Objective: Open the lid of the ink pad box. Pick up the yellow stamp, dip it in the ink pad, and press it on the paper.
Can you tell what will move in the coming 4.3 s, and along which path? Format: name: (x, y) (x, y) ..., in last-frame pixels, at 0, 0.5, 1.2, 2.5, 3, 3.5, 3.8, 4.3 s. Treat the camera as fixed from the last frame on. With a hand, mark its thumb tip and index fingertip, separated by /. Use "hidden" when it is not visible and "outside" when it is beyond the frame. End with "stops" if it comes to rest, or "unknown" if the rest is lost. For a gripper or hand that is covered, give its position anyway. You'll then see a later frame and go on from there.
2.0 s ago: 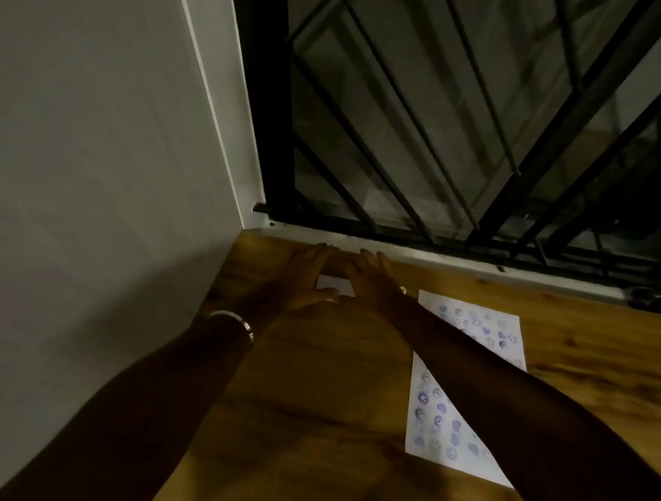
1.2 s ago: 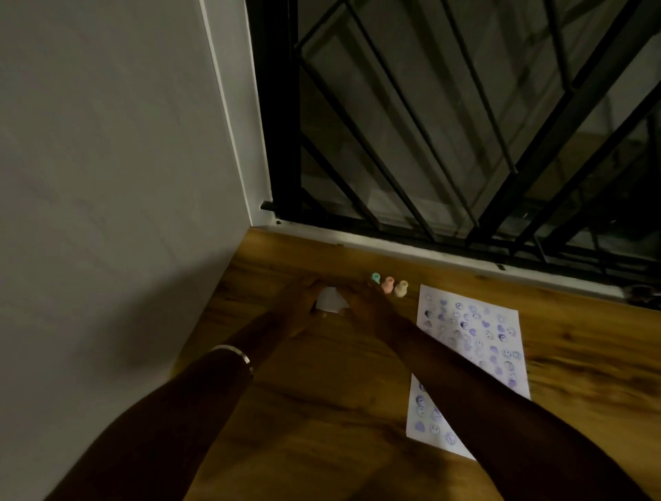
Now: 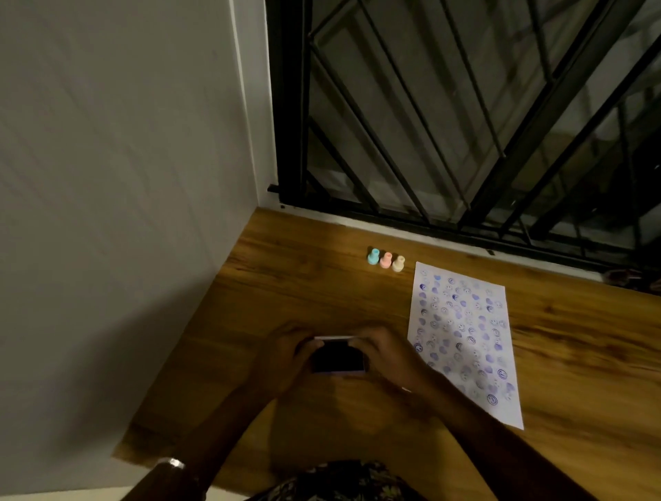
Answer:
yellow stamp: (399, 264) (399, 264) (399, 264) (398, 265) (377, 297) (355, 337) (342, 356) (346, 355)
left hand: (320, 337)/(318, 334) (318, 326)/(316, 318) (322, 315)/(318, 311) (376, 287)/(377, 279) (382, 308)/(376, 287) (353, 346)/(355, 337) (341, 365)/(344, 348) (318, 356)/(311, 353)
right hand: (352, 339)/(344, 341) (349, 316)/(343, 309) (361, 309)/(355, 307) (399, 270)/(401, 257) (378, 292)/(381, 291) (348, 338)/(346, 336) (336, 358)/(335, 354) (339, 358)/(341, 349)

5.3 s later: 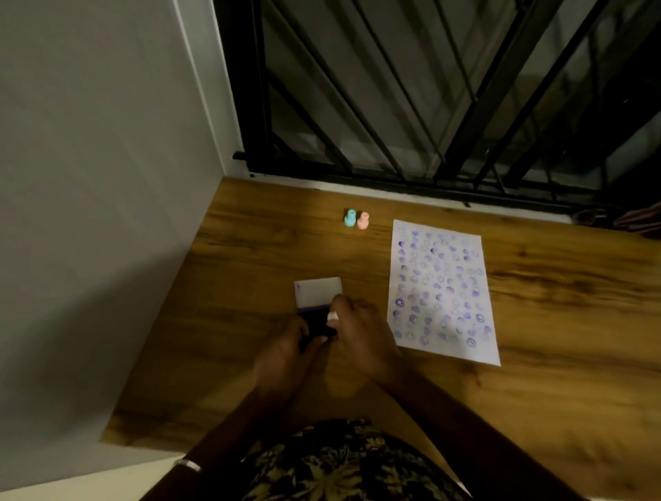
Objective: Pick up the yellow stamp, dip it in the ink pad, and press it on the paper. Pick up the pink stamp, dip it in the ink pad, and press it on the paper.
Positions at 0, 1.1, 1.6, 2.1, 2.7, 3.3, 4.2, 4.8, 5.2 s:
yellow stamp: (333, 317) (440, 344) (447, 336) (454, 327) (369, 310) (350, 305) (374, 228) stops
pink stamp: (364, 221) (364, 221) (364, 221) (364, 221) (364, 221) (364, 221) (364, 221) (361, 219) (346, 245)
left hand: (324, 335)/(308, 336) (431, 347)/(428, 317) (433, 336)/(429, 305) (433, 342)/(428, 312) (351, 291)/(364, 297) (343, 280)/(357, 289) (345, 255)/(349, 258) (343, 247)/(348, 247) (334, 251)/(348, 254)
right hand: (331, 325)/(335, 312) (442, 352)/(445, 342) (444, 343)/(443, 326) (450, 331)/(458, 324) (365, 309)/(370, 309) (354, 316)/(347, 295) (370, 228)/(371, 221) (361, 223)/(367, 215) (347, 241)/(350, 244)

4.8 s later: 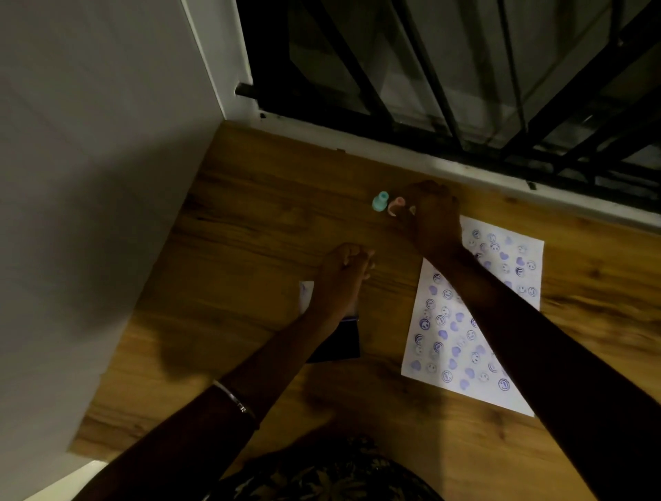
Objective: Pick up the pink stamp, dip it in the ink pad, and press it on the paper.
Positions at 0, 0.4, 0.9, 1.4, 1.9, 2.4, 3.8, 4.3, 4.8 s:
pink stamp: (396, 207) (371, 262) (346, 328) (331, 345) (331, 344) (354, 343) (478, 391) (484, 391) (465, 379)
left hand: (366, 251)/(373, 251) (354, 260)/(372, 267) (320, 306)/(340, 337) (278, 320)/(293, 335) (294, 315)/(302, 322) (308, 318)/(320, 319) (461, 392)/(466, 362) (460, 394)/(463, 365) (433, 341)/(426, 347)
right hand: (394, 212)/(403, 200) (374, 257)/(377, 262) (343, 337)/(344, 330) (340, 355)/(329, 328) (339, 358)/(329, 327) (353, 345)/(353, 339) (470, 391)/(487, 384) (481, 394)/(492, 388) (456, 377)/(465, 375)

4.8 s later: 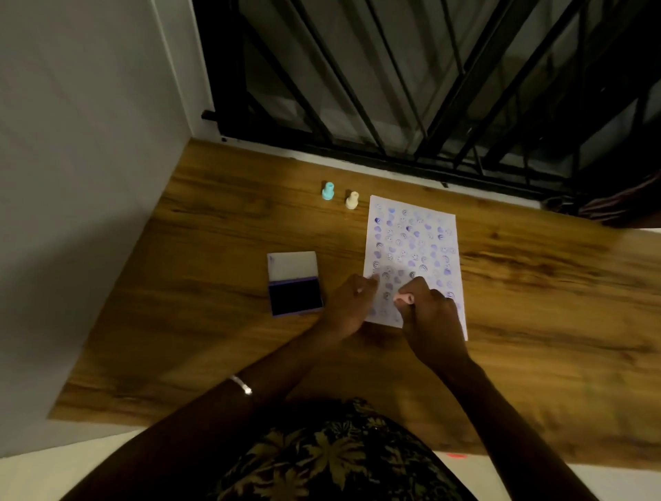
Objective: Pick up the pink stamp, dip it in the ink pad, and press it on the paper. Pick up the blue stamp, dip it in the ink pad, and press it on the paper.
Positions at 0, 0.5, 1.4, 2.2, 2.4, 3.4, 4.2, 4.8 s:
pink stamp: (404, 299) (338, 282) (339, 263) (348, 216) (347, 198) (340, 195) stops
blue stamp: (327, 191) (327, 191) (327, 191) (327, 191) (327, 191) (317, 192) (312, 257) hidden
left hand: (377, 275)/(374, 287) (324, 253)/(349, 267) (329, 237)/(349, 248) (319, 211)/(318, 206) (321, 200)/(315, 190) (325, 195)/(316, 188) (313, 262)/(311, 254) (280, 288)/(273, 286)
right hand: (397, 299)/(403, 296) (341, 285)/(338, 280) (345, 268)/(339, 259) (347, 221)/(344, 215) (347, 200)/(345, 191) (337, 181)/(344, 173) (316, 254)/(313, 247) (306, 297)/(297, 280)

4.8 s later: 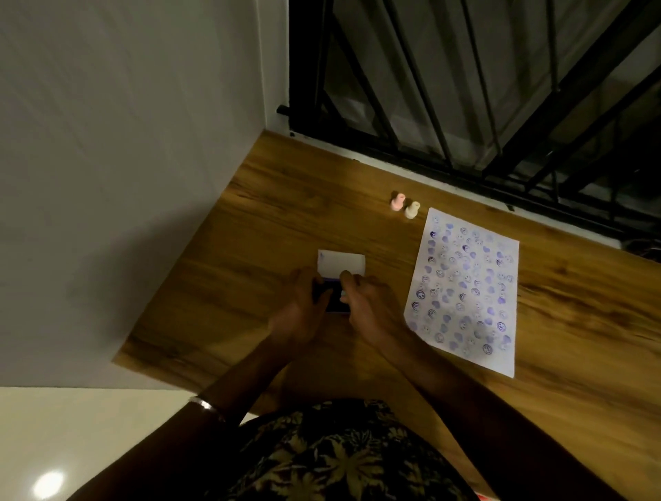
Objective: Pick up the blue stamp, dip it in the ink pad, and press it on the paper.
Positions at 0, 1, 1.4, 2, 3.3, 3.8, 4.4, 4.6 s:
blue stamp: hidden (403, 316) (468, 348) hidden (411, 316) (379, 304) (388, 259) (412, 235)
left hand: (327, 286)/(320, 282) (371, 296)/(366, 291) (463, 343)/(458, 324) (476, 354)/(462, 326) (408, 285)/(424, 304) (384, 272)/(391, 289) (366, 238)/(373, 249) (335, 235)/(335, 232)
right hand: (350, 299)/(344, 281) (399, 318)/(405, 303) (466, 353)/(477, 346) (466, 359)/(483, 343) (418, 331)/(418, 311) (388, 322)/(388, 302) (392, 271)/(390, 253) (409, 235)/(414, 229)

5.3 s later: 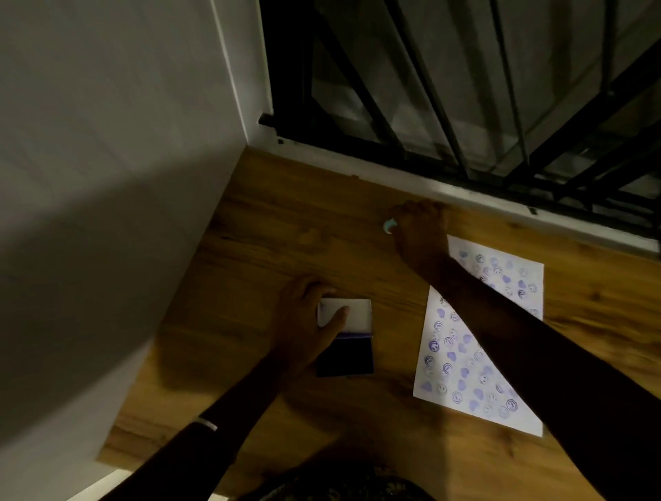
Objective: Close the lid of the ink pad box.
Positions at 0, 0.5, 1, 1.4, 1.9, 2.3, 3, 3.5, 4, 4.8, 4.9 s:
ink pad box with white lid: (345, 337) (345, 337) (345, 337) (344, 341) (346, 362) (344, 363) (343, 361) stops
left hand: (346, 306)/(334, 293) (341, 302)/(331, 290) (312, 311)/(309, 297) (317, 327)/(310, 309) (309, 364)/(321, 364) (315, 391)/(330, 380) (339, 390)/(334, 351) (338, 393)/(331, 348) (331, 385)/(323, 338) (331, 384)/(326, 344) (332, 388)/(326, 345)
right hand: (401, 232)/(396, 214) (394, 259)/(398, 239) (369, 325)/(370, 299) (375, 329)/(377, 303) (378, 364)/(372, 355) (376, 381)/(363, 372) (356, 386)/(352, 352) (358, 385)/(354, 346) (358, 381)/(357, 339) (360, 379)/(361, 339) (359, 382)/(362, 341)

